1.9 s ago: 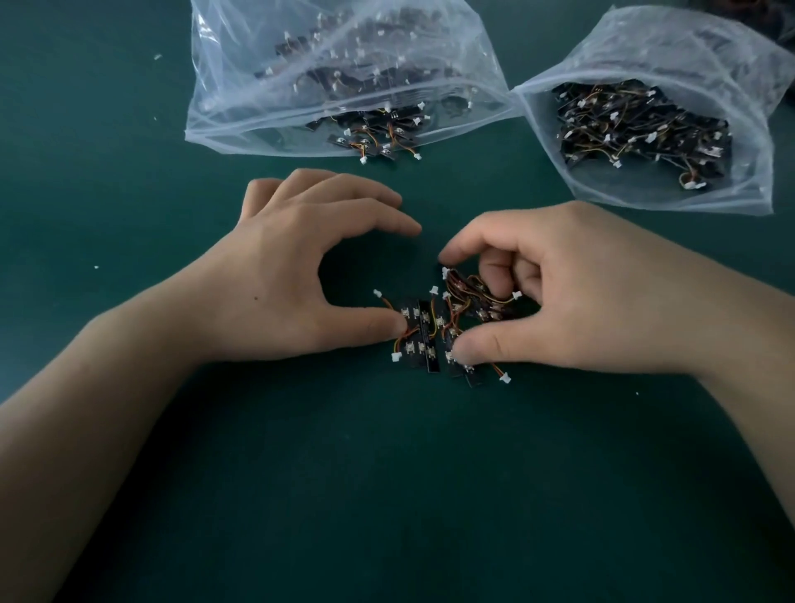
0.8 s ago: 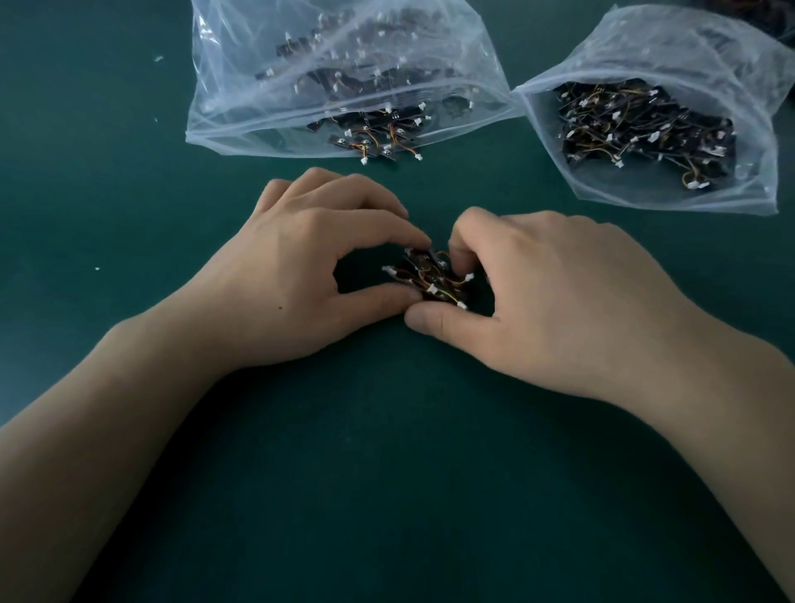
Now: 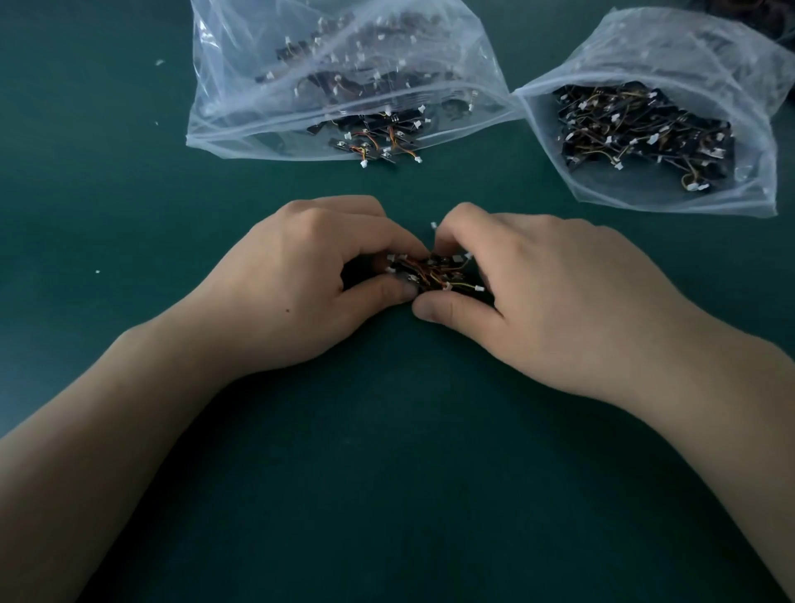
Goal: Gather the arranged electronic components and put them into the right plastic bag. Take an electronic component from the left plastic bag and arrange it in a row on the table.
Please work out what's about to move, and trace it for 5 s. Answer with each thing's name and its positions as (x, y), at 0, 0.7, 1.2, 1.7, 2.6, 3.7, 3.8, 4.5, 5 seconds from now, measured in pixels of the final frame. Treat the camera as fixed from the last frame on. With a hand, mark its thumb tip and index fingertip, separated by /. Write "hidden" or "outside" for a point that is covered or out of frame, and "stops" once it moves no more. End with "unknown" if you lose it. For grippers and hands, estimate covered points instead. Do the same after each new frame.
bunch of black wired circuit strips: (435, 271) (427, 262) (424, 253) (623, 131) hidden hidden hidden hidden hidden
left hand: (408, 283)/(427, 258) (412, 272)/(420, 255) (417, 271)/(404, 192) (400, 255)/(420, 220) (402, 262)/(425, 234) (370, 220)/(385, 183) (373, 220)/(370, 158) (391, 209)/(368, 163) (391, 209)/(366, 135)
right hand: (409, 302)/(440, 255) (421, 284)/(459, 264) (430, 267)/(458, 269) (616, 147)/(655, 150) (592, 169)/(636, 145) (442, 253)/(467, 252) (442, 252)/(471, 252) (417, 188)/(428, 127) (403, 178)/(410, 144)

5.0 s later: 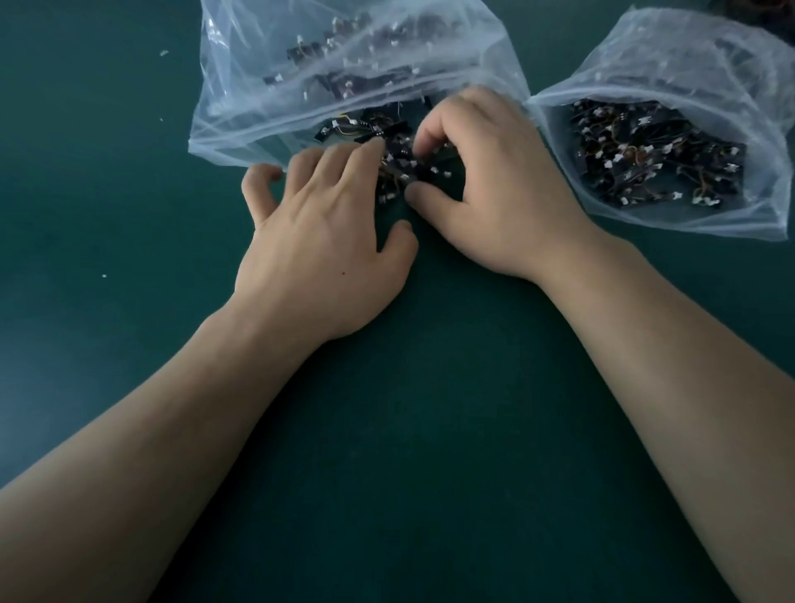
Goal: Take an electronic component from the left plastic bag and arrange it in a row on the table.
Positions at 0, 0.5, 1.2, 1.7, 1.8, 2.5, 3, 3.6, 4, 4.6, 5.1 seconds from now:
black circuit strip with orange wire: hidden hidden hidden hidden hidden hidden hidden hidden (382, 284) (390, 296) (390, 300)
left hand: (400, 218)/(376, 141) (386, 217)/(411, 190) (391, 217)/(411, 206) (389, 219)/(412, 202) (377, 222)/(411, 205) (349, 233)/(372, 225) (387, 236)/(406, 219) (357, 241)/(406, 240) (362, 256)/(411, 256) (371, 253)/(402, 242) (368, 258)/(375, 271)
right hand: (413, 185)/(420, 150) (426, 223)/(424, 199) (446, 201)/(422, 187) (452, 244)/(446, 193) (446, 244)/(434, 188) (476, 201)/(477, 190) (458, 242)/(431, 219) (436, 269)/(425, 270) (452, 255)/(430, 244) (461, 257)/(437, 252) (464, 244)/(448, 243)

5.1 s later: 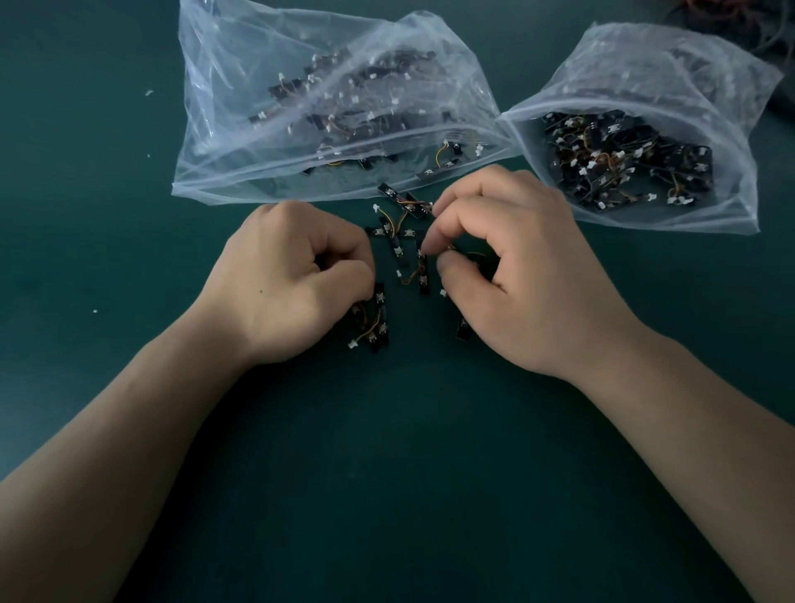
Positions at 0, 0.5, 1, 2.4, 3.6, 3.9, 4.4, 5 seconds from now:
black circuit strip with orange wire: hidden hidden (369, 361) (356, 374) (356, 374) (356, 374) (349, 359) (351, 372)
black circuit strip with orange wire: (380, 316) (383, 327) (386, 344) (391, 349) (396, 360) stops
black circuit strip with orange wire: (422, 272) (419, 310) (428, 357) (426, 369) (430, 363) stops
black circuit strip with orange wire: hidden (469, 298) (469, 298) (469, 298) (469, 298) (468, 309) (469, 333) (471, 359)
left hand: (355, 276)/(364, 289) (366, 292)/(394, 286) (358, 328)/(367, 320) (396, 340)/(402, 334) (400, 340)/(417, 329) (343, 284)/(371, 288) (350, 283)/(346, 301) (360, 325)/(389, 318)
right hand: (449, 256)/(433, 256) (419, 311)/(424, 309) (436, 332)/(447, 327) (427, 332)/(448, 336) (423, 316)/(428, 321) (488, 302)/(462, 297) (460, 328)/(470, 328) (447, 344)/(464, 348)

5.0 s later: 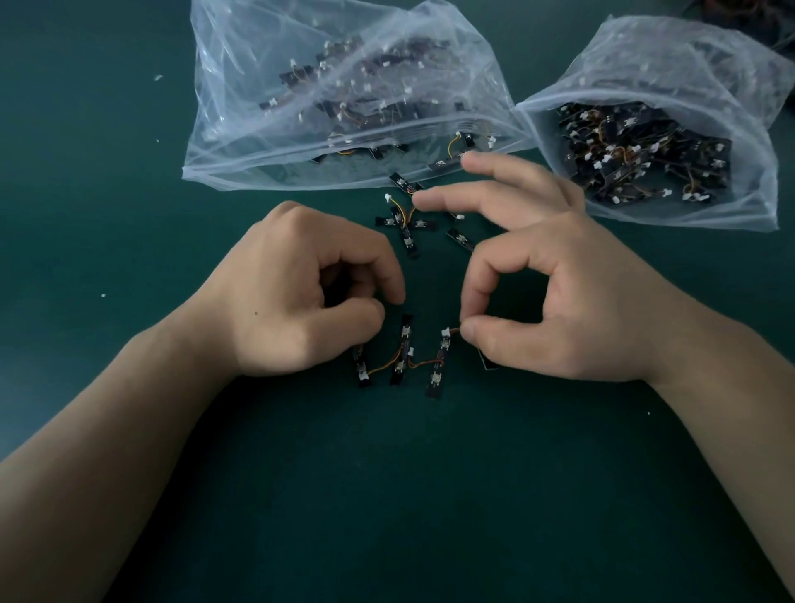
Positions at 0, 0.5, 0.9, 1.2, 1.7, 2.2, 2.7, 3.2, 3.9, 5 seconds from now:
black circuit strip with orange wire: (483, 351) (468, 371) (467, 357) (473, 347) (479, 360) stops
black circuit strip with orange wire: (462, 240) (462, 240) (462, 240) (462, 240) (462, 240) (462, 240) (462, 240) (474, 249) (489, 296) (510, 364)
left hand: (370, 314)/(400, 308) (397, 329)/(423, 313) (402, 332)/(422, 317) (391, 337)/(427, 322) (405, 338)/(426, 327) (346, 294)/(392, 283) (349, 321)/(408, 290) (354, 323)/(404, 306) (375, 309)/(409, 304) (414, 322)/(431, 312)
right hand: (458, 335)/(475, 340) (438, 351)/(448, 350) (443, 331)/(453, 336) (441, 373)/(466, 351) (426, 397)/(442, 326) (468, 431)/(418, 207) (470, 322)/(454, 174) (492, 249)/(495, 228) (483, 291)/(492, 274) (463, 326)/(476, 322)

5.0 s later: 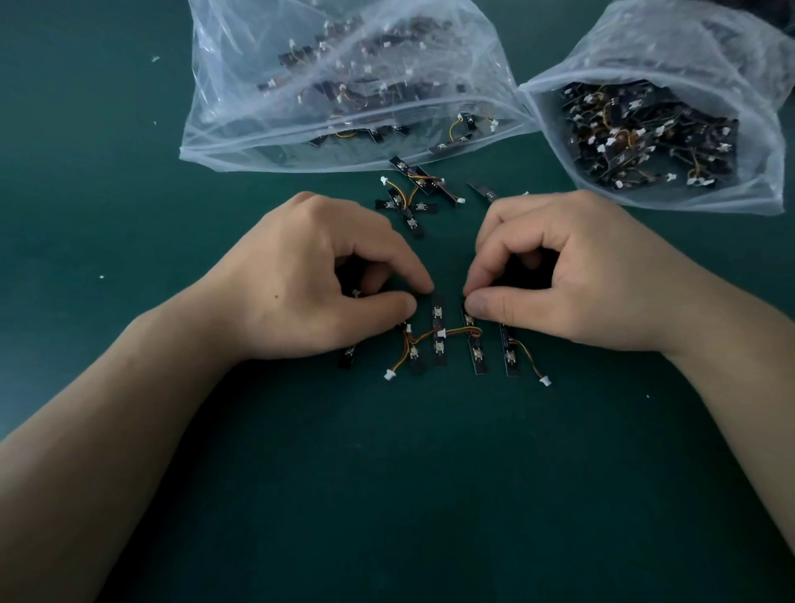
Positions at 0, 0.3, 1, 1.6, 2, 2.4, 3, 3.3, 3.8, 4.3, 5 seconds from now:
black circuit strip with orange wire: (349, 354) (349, 354) (349, 354) (346, 358) (348, 360) (365, 355) (373, 348) stops
black circuit strip with orange wire: (509, 348) (509, 348) (499, 342) (493, 340) (491, 337) (496, 336) (499, 342) (503, 338) (504, 346) (504, 346) hidden
left hand: (413, 305)/(430, 295) (415, 297)/(429, 295) (354, 311)/(423, 293) (349, 309)/(423, 290) (358, 311)/(379, 298) (365, 314)/(380, 313) (408, 292)/(405, 294) (414, 309)/(419, 296) (408, 301)/(425, 290) (413, 299)/(432, 288) (400, 289)/(438, 276)
right hand: (462, 310)/(475, 306) (464, 310)/(474, 306) (486, 319)/(493, 311) (485, 314)/(478, 304) (476, 312)/(479, 305) (482, 312)/(480, 305) (479, 333)/(513, 307) (485, 310)/(496, 300) (456, 311)/(464, 303) (464, 353)/(467, 331) (457, 320)/(470, 318)

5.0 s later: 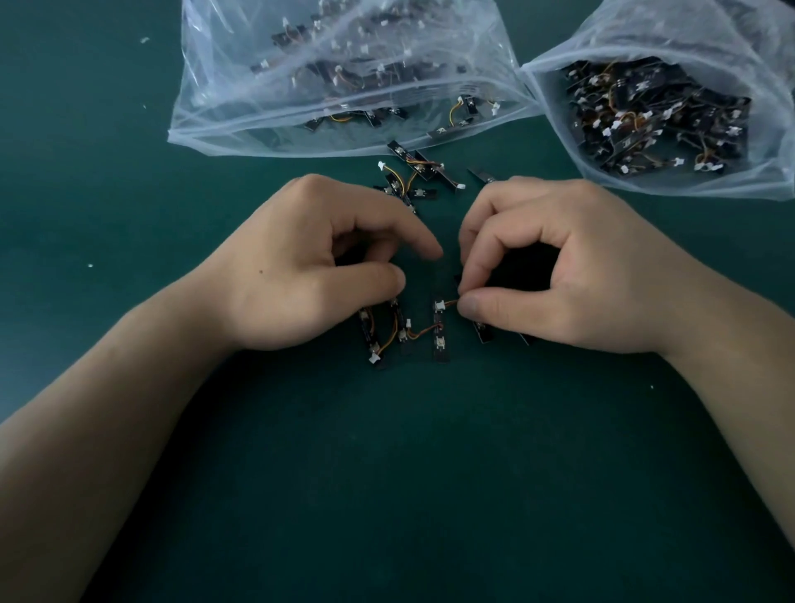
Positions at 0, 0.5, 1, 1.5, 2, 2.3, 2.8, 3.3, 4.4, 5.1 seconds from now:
black circuit strip with orange wire: (369, 332) (369, 332) (372, 331) (379, 328) (380, 329) (380, 329) (380, 335) (383, 342) (378, 325) (378, 325)
black circuit strip with orange wire: (402, 194) (402, 194) (402, 194) (402, 194) (402, 194) (402, 194) (402, 194) (402, 194) (400, 221) (380, 195)
black circuit strip with orange wire: (409, 193) (409, 193) (409, 193) (409, 193) (409, 193) (409, 193) (409, 193) (409, 193) (410, 211) (401, 214)
left hand: (398, 277)/(438, 265) (368, 288)/(431, 273) (351, 292)/(435, 260) (366, 290)/(432, 261) (374, 284)/(430, 262) (384, 290)/(431, 263) (385, 292)/(435, 266) (400, 302)/(437, 269) (383, 218)/(408, 180) (344, 200)/(404, 158)
right hand: (456, 310)/(470, 308) (454, 313)/(458, 305) (495, 294)/(477, 284) (491, 288)/(472, 273) (475, 311)/(445, 289) (472, 314)/(450, 288) (467, 310)/(452, 284) (490, 277)/(476, 274) (509, 190)/(495, 190) (504, 177)/(511, 174)

